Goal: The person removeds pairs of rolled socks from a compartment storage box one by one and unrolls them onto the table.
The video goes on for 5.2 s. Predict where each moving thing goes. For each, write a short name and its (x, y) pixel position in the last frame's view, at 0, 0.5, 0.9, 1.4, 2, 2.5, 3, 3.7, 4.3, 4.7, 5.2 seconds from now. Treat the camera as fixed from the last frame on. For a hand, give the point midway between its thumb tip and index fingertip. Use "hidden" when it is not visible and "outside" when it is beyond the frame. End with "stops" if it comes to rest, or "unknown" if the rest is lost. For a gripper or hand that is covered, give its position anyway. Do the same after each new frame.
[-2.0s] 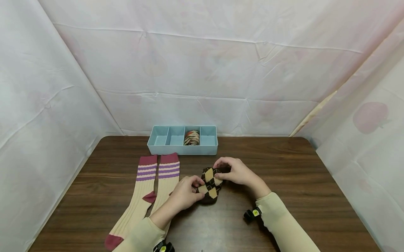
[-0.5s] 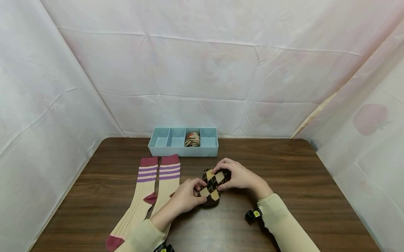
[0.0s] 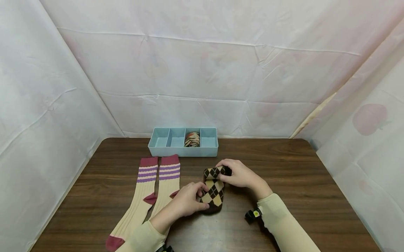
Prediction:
dark brown argyle sock: (214, 189) (216, 189) (217, 189) (217, 190) (215, 194) (214, 199) (215, 199) (216, 200) (216, 200) (217, 200) (221, 199)
left hand: (208, 201) (210, 204) (210, 205) (210, 205) (207, 212) (206, 217) (207, 217) (208, 217) (208, 218) (208, 219) (210, 223)
right hand: (217, 173) (219, 166) (219, 169) (220, 171) (216, 177) (215, 174) (216, 169) (217, 175) (218, 175) (220, 169) (225, 164)

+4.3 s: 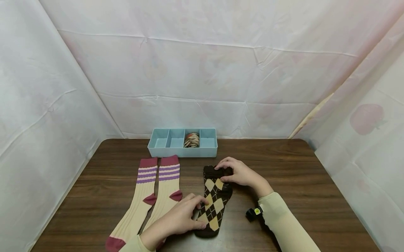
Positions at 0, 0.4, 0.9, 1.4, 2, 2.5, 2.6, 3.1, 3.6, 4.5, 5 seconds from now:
dark brown argyle sock: (215, 200) (217, 200) (220, 199) (220, 200) (220, 200) (221, 200) (221, 200) (221, 200) (221, 201) (208, 191) (194, 190)
left hand: (208, 218) (208, 219) (209, 223) (210, 223) (210, 224) (210, 223) (211, 223) (211, 227) (212, 228) (200, 217) (183, 215)
right hand: (217, 176) (219, 170) (224, 164) (225, 169) (218, 169) (219, 170) (219, 170) (220, 170) (220, 171) (212, 157) (199, 158)

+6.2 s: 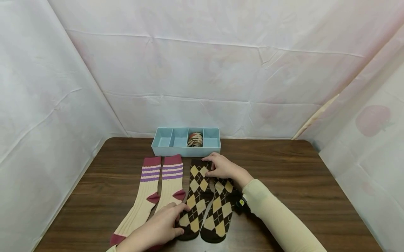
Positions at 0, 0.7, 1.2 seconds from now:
left hand: (186, 224) (186, 224) (170, 182)
right hand: (202, 168) (203, 168) (204, 156)

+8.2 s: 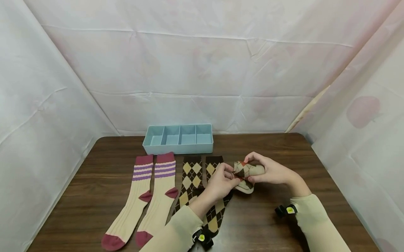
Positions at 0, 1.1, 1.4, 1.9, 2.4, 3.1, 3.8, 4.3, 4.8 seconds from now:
beige and orange argyle sock pair: (247, 175) (255, 189) (255, 190) (255, 190) (255, 191) stops
left hand: (237, 177) (249, 197) (248, 199) (247, 201) (248, 202) (250, 205) stops
right hand: (247, 172) (255, 179) (255, 180) (258, 178) (259, 186) (258, 181) (257, 168) (257, 171) (260, 177)

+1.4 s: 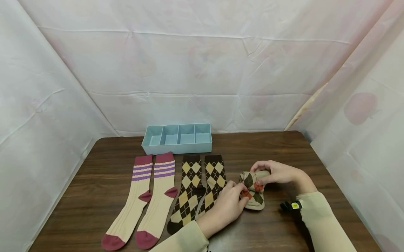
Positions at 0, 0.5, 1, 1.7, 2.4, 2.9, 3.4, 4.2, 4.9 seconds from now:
left hand: (247, 198) (247, 199) (247, 201) (250, 203) (249, 208) (249, 206) (250, 206) (251, 207) (252, 212)
right hand: (254, 179) (257, 176) (258, 184) (257, 179) (256, 167) (256, 170) (259, 175) (256, 173) (259, 160)

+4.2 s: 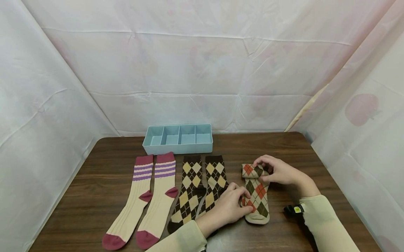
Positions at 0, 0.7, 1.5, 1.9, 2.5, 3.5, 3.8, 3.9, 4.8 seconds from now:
beige and orange argyle sock pair: (256, 193) (260, 192) (260, 193) (260, 193) (260, 193) (261, 189) (261, 190) (261, 190) (268, 192)
left hand: (251, 207) (253, 213) (253, 213) (253, 212) (253, 212) (257, 213) (257, 212) (258, 212) (265, 214)
right hand: (257, 173) (260, 161) (259, 164) (259, 167) (259, 167) (258, 151) (256, 155) (258, 155) (265, 159)

